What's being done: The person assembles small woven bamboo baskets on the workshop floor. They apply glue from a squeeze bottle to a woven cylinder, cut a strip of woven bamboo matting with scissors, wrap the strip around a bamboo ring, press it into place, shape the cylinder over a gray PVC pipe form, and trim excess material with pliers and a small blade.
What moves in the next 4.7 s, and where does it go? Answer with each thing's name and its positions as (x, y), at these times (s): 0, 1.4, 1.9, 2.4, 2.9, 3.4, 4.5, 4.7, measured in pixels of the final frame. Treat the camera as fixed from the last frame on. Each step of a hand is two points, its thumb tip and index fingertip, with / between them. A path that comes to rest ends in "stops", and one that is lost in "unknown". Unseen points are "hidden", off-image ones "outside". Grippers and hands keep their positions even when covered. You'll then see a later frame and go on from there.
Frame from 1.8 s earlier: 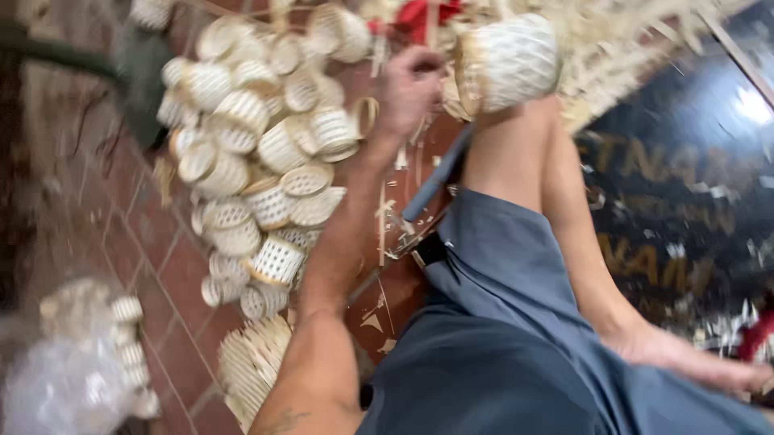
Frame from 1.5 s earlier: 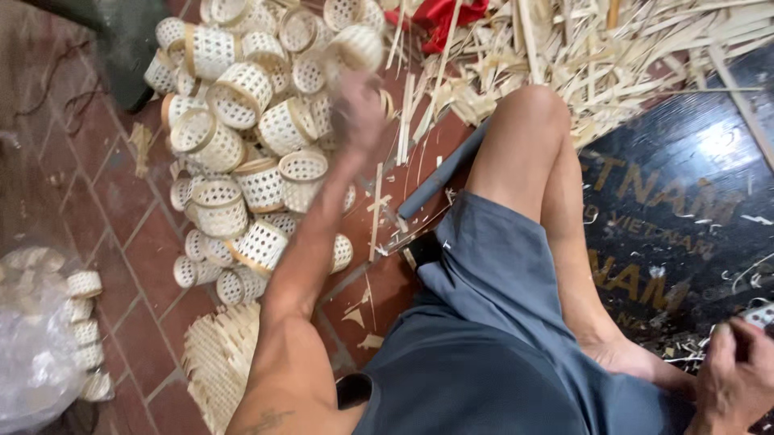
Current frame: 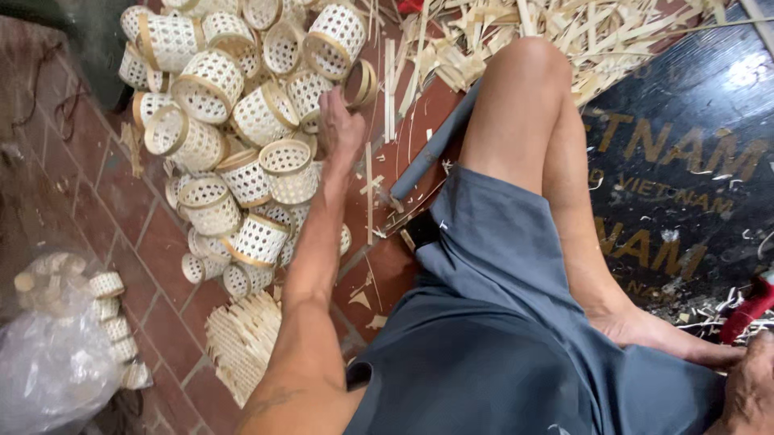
woven bamboo mat strip: hidden hidden outside outside outside outside (634, 217) (695, 250)
left hand: (355, 106)/(348, 77) outside (741, 168)/(764, 155) (683, 191)/(693, 183) (689, 223)/(703, 222) outside (616, 245)/(642, 226) (655, 254)/(690, 237)

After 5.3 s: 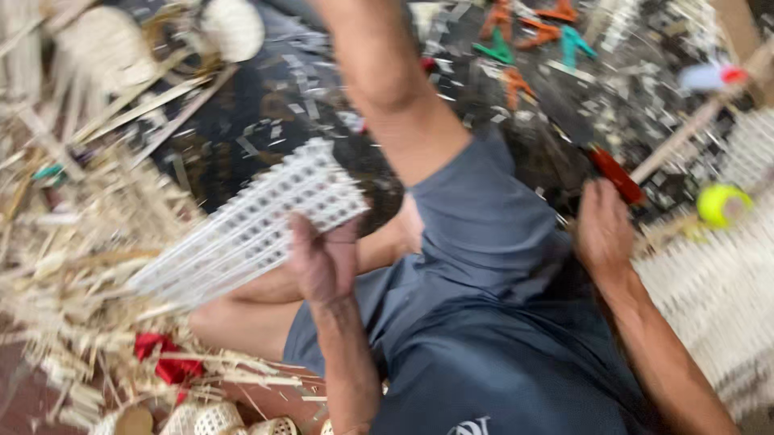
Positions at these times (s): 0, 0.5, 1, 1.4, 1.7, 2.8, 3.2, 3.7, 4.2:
woven bamboo mat strip: (252, 226) (207, 243) (162, 299) (177, 299) (200, 293) (236, 308) (223, 274) (236, 299) (242, 261)
large dark metal scissors: (559, 175) (586, 201) (377, 198) (375, 206) (380, 186) (371, 167) (560, 58) hidden hidden
left hand: (295, 219)/(299, 182) (283, 201)/(281, 163) (253, 230)/(245, 197) (260, 234)/(250, 199) (271, 231)/(282, 194) (314, 250)/(314, 213) (302, 223)/(307, 182) (331, 216)/(335, 183) (321, 225)/(327, 186)
right hand: (569, 217)/(588, 177) (563, 189)/(574, 161) (376, 249)/(347, 192) (368, 247)/(343, 199) (378, 235)/(360, 203) (375, 226)/(349, 195) (544, 90)/(549, 62) (518, 112)/(537, 98) (362, 163)/(359, 164)

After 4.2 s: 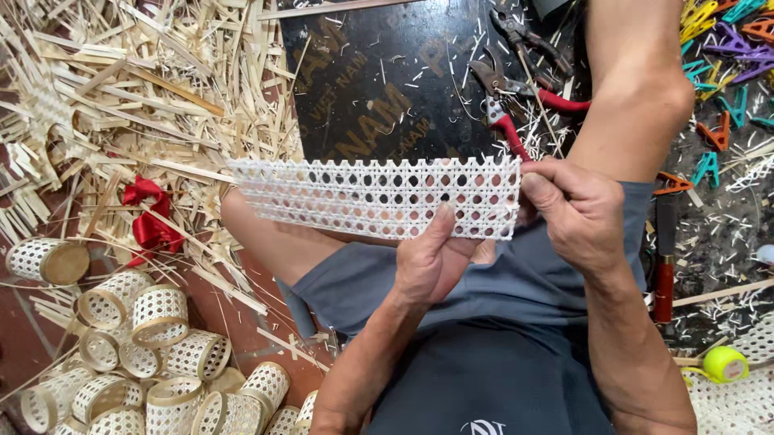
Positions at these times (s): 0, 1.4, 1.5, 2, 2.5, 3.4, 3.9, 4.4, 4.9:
woven bamboo mat strip: (377, 197) (403, 187) (402, 192) (394, 192) (438, 202) (398, 213) (380, 233) (405, 191) (449, 191)
large dark metal scissors: hidden (622, 266) (622, 266) (633, 271) (588, 267) (589, 210) (594, 193) (693, 191) hidden
left hand: (445, 206)/(464, 175) (430, 206)/(442, 155) (438, 211)/(448, 160) (464, 215)/(472, 160) (474, 224)/(491, 164) (452, 231)/(469, 190) (457, 245)/(460, 208) (442, 210)/(465, 180) (475, 223)/(490, 165)
right hand: (527, 178)/(517, 176) (622, 317)/(642, 306) (616, 319)/(637, 310) (610, 299)/(632, 288) (564, 275)/(607, 234) (536, 253)/(549, 219) (535, 245)/(551, 203) (625, 228)/(658, 204) (621, 303)/(619, 273)

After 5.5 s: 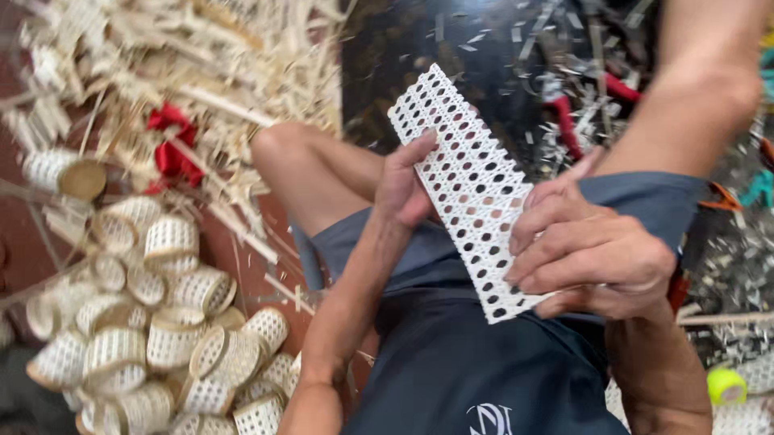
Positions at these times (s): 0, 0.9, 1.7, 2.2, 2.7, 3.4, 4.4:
woven bamboo mat strip: (472, 193) (321, 185) (303, 183) (299, 177) (293, 176) (284, 183) (289, 199)
left hand: (432, 144)/(452, 126) (349, 228)/(331, 187) (321, 210)/(308, 192) (318, 201)/(303, 180) (297, 211)/(297, 189) (295, 202)/(289, 179) (307, 210)/(289, 176)
right hand: (526, 308)/(523, 275) (320, 156)/(312, 162) (306, 169)/(306, 171) (291, 178)/(283, 154) (286, 177)/(281, 150) (299, 211)/(273, 172) (314, 216)/(286, 172)

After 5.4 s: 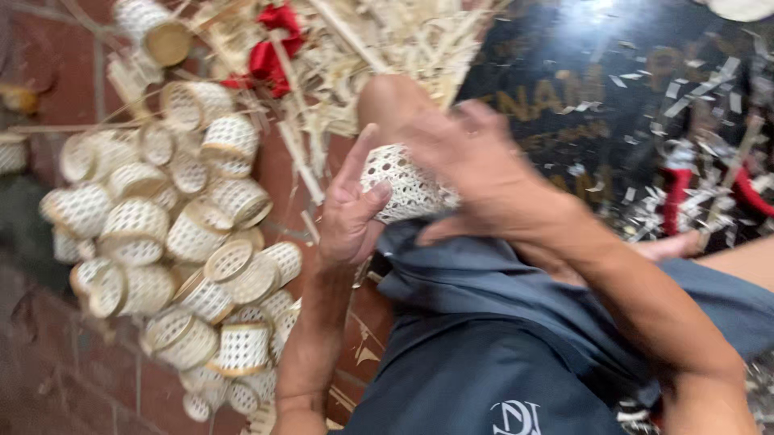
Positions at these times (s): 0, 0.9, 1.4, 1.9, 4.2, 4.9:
woven bamboo mat strip: (405, 181) (444, 157) (463, 182) (466, 169) (388, 176) (389, 181)
left hand: (384, 188)/(374, 136) (425, 206)/(426, 171) (444, 201)/(457, 163) (451, 209)/(448, 152) (407, 215)/(359, 138) (408, 220)/(362, 143)
right hand: (430, 237)/(410, 127) (463, 233)/(492, 182) (479, 226)/(491, 205) (482, 202)/(475, 164) outside outside

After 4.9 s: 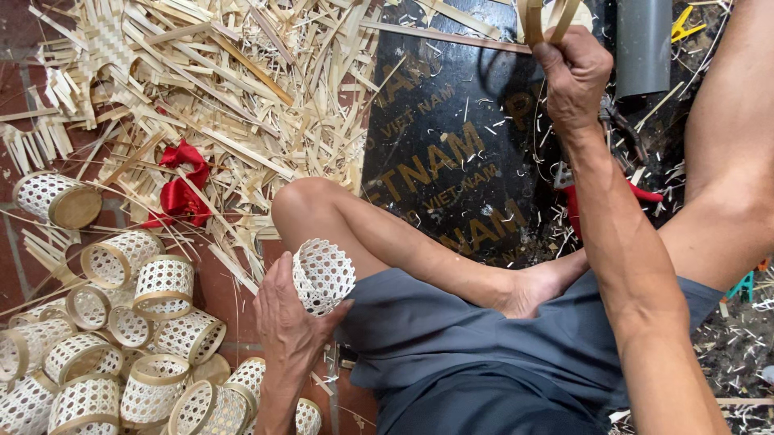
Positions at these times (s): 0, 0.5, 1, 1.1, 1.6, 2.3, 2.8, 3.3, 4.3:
woven bamboo mat strip: (323, 275) (323, 275) (311, 275) (308, 277) (408, 229) (406, 255) (404, 257) (400, 262) (401, 271)
pale bamboo ring: (564, 21) (572, 10) (554, 49) (546, 70) (443, 219) (410, 253) (408, 255) (403, 260) (399, 269)
left hand: (353, 304)/(285, 253) (352, 302)/(284, 253) (343, 301)/(269, 257) (340, 300)/(264, 257) (430, 258)/(373, 203) (428, 275)/(380, 246) (425, 272)/(371, 244) (421, 302)/(368, 254) (373, 248)/(389, 234)
right hand: (529, 35)/(531, 33) (559, 13)/(558, 8) (598, 64)/(588, 52) (594, 76)/(584, 65) (482, 210)/(464, 200) (434, 240)/(433, 226) (415, 225)/(413, 219) (414, 231)/(414, 223) (413, 242)/(418, 235)

